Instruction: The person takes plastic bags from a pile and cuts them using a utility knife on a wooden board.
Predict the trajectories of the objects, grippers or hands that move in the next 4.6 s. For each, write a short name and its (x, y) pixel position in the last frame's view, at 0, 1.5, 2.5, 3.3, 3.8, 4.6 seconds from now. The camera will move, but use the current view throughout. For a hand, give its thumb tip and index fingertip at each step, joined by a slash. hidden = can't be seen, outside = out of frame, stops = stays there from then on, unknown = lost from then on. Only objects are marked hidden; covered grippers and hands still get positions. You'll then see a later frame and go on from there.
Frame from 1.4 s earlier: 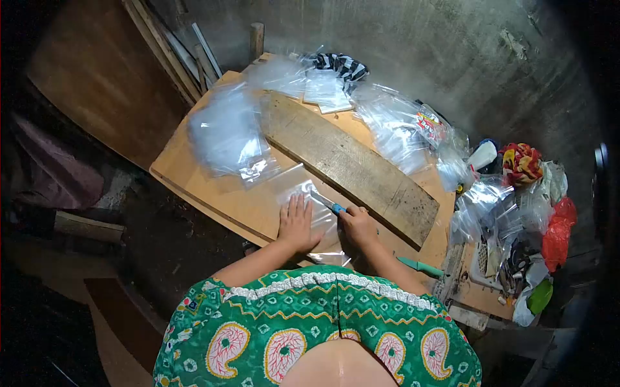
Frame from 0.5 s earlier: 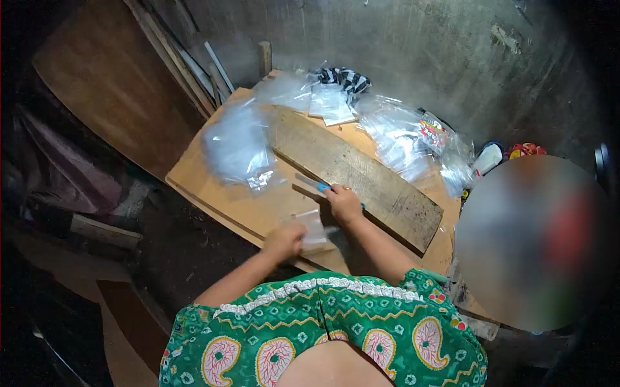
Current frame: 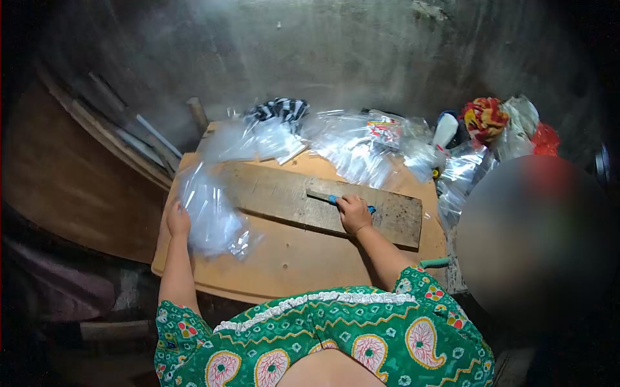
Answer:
blue utility knife: (336, 200) (350, 197) stops
crumpled white tissue: hidden hidden (501, 192) (501, 192) (495, 194) (488, 221)
left hand: (182, 208)/(177, 201) (299, 263)/(291, 246) (297, 269)/(286, 255) (295, 268)/(284, 256) (292, 269)/(283, 256) (302, 270)/(289, 259)
right hand: (341, 207)/(338, 202) (494, 226)/(500, 226) (446, 180)/(455, 171) (493, 198)/(494, 196) (492, 201)/(493, 198) (498, 216)/(492, 211)

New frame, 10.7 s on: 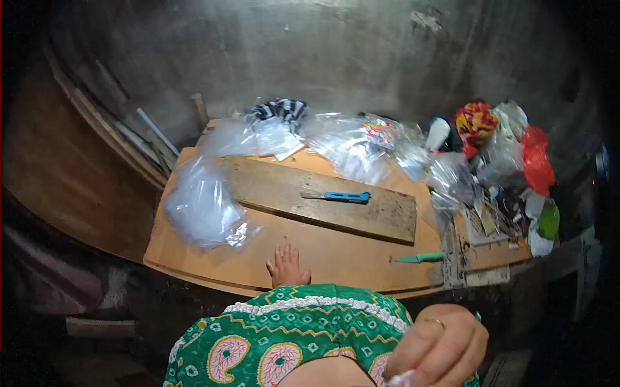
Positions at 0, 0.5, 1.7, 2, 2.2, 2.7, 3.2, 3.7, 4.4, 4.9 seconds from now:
crumpled white tissue: (400, 380) (442, 367) (387, 367) hidden hidden hidden hidden (425, 217) hidden hidden
left hand: (306, 270)/(293, 248) (308, 270)/(296, 249) (122, 211)/(102, 190) (173, 222)/(154, 198) unknown
right hand: outside (450, 384)/(437, 382) (386, 364)/(382, 370) outside/(252, 384) unknown

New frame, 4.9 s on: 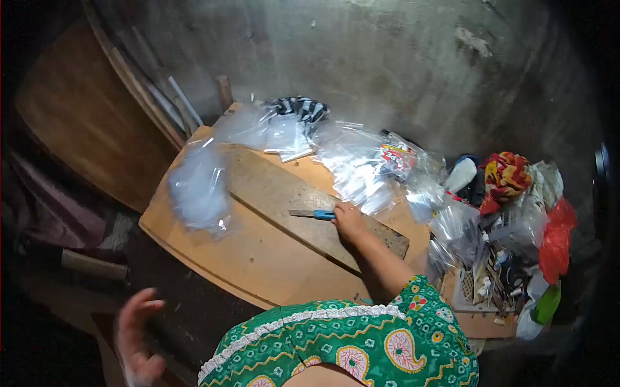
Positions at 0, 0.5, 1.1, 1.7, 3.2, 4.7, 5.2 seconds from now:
blue utility knife: (325, 215) (381, 175) (271, 203) (245, 216) (299, 273) (295, 266) (287, 248)
clear plastic bag: hidden (368, 190) (240, 217) (218, 216) (245, 244) (254, 245) (255, 246)
left hand: (160, 359)/(141, 293) (240, 315)/(249, 303) (251, 244)/(258, 229) (215, 240)/(218, 233) (267, 254)/(265, 253) (282, 264)/(258, 239) (287, 274)/(263, 246)
right hand: (332, 221)/(337, 214) (382, 190)/(388, 182) (264, 221)/(269, 218) (238, 226)/(241, 225) (310, 284)/(308, 273) (307, 274)/(308, 270) (297, 255)/(299, 251)

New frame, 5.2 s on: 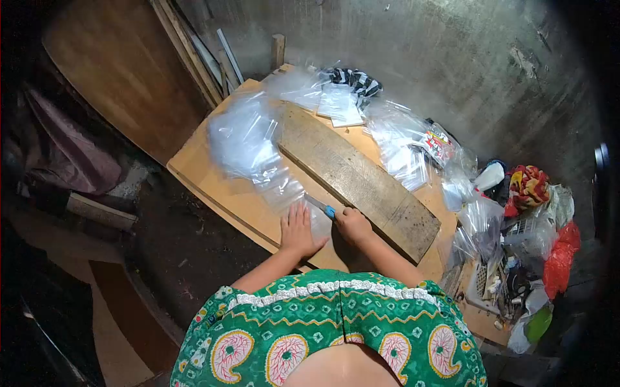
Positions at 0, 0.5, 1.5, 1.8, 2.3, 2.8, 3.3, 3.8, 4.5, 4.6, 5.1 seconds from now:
blue utility knife: (329, 212) (337, 222) (367, 179) (411, 184) (407, 167) (375, 154) (341, 182) (352, 201) (346, 230) stops
clear plastic bag: (295, 205) (298, 208) (261, 187) (257, 119) hidden hidden hidden hidden hidden hidden hidden
clear plastic bag: hidden hidden hidden hidden (402, 168) (348, 158) (346, 178) (243, 106) (297, 188) (301, 188) (306, 199)
left hand: (325, 238)/(305, 206) (322, 231)/(307, 209) (249, 187)/(252, 184) (242, 117)/(240, 104) (308, 200)/(306, 179) (359, 178)/(356, 170) (314, 203)/(320, 201) (230, 94)/(227, 96) (311, 211)/(308, 212) (311, 210)/(309, 211) (327, 222)/(323, 219)
right hand: (337, 221)/(340, 217) (347, 232)/(348, 229) (368, 194)/(369, 182) (409, 191)/(413, 187) (409, 171)/(410, 171) (369, 168)/(371, 167) (338, 199)/(342, 198) (353, 210)/(352, 201) (356, 244)/(352, 229) stops

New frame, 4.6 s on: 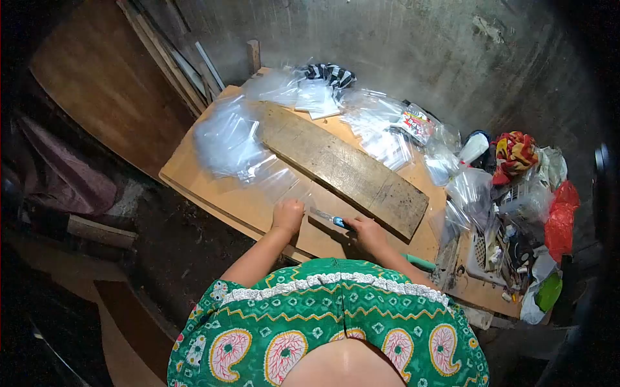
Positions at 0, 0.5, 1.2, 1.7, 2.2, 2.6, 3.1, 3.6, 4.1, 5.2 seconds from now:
blue utility knife: (338, 222) (339, 221) (335, 212) (321, 200) (319, 199) (307, 188) (397, 163) (385, 153) (365, 144) (330, 151)
clear plastic bag: (286, 189) (293, 199) (298, 205) (298, 210) (298, 213) (298, 225) (224, 127) hidden hidden hidden
clear plastic bag: hidden hidden hidden hidden hidden hidden hidden (385, 151) (335, 161) (259, 125)
left hand: (300, 209)/(298, 211) (318, 219)/(313, 216) (321, 225)/(295, 196) (335, 244)/(316, 222) (316, 233)/(294, 203) (308, 250)/(305, 230) (207, 127)/(200, 110) (293, 203)/(287, 180) (335, 176)/(307, 132) (244, 110)/(249, 109)
right hand: (350, 236)/(344, 220) (350, 232)/(347, 223) (343, 220)/(342, 215) (332, 206)/(329, 201) (328, 206)/(327, 202) (315, 196)/(315, 190) (395, 168)/(399, 160) (387, 162)/(389, 162) (354, 156)/(352, 157) (317, 162)/(322, 156)

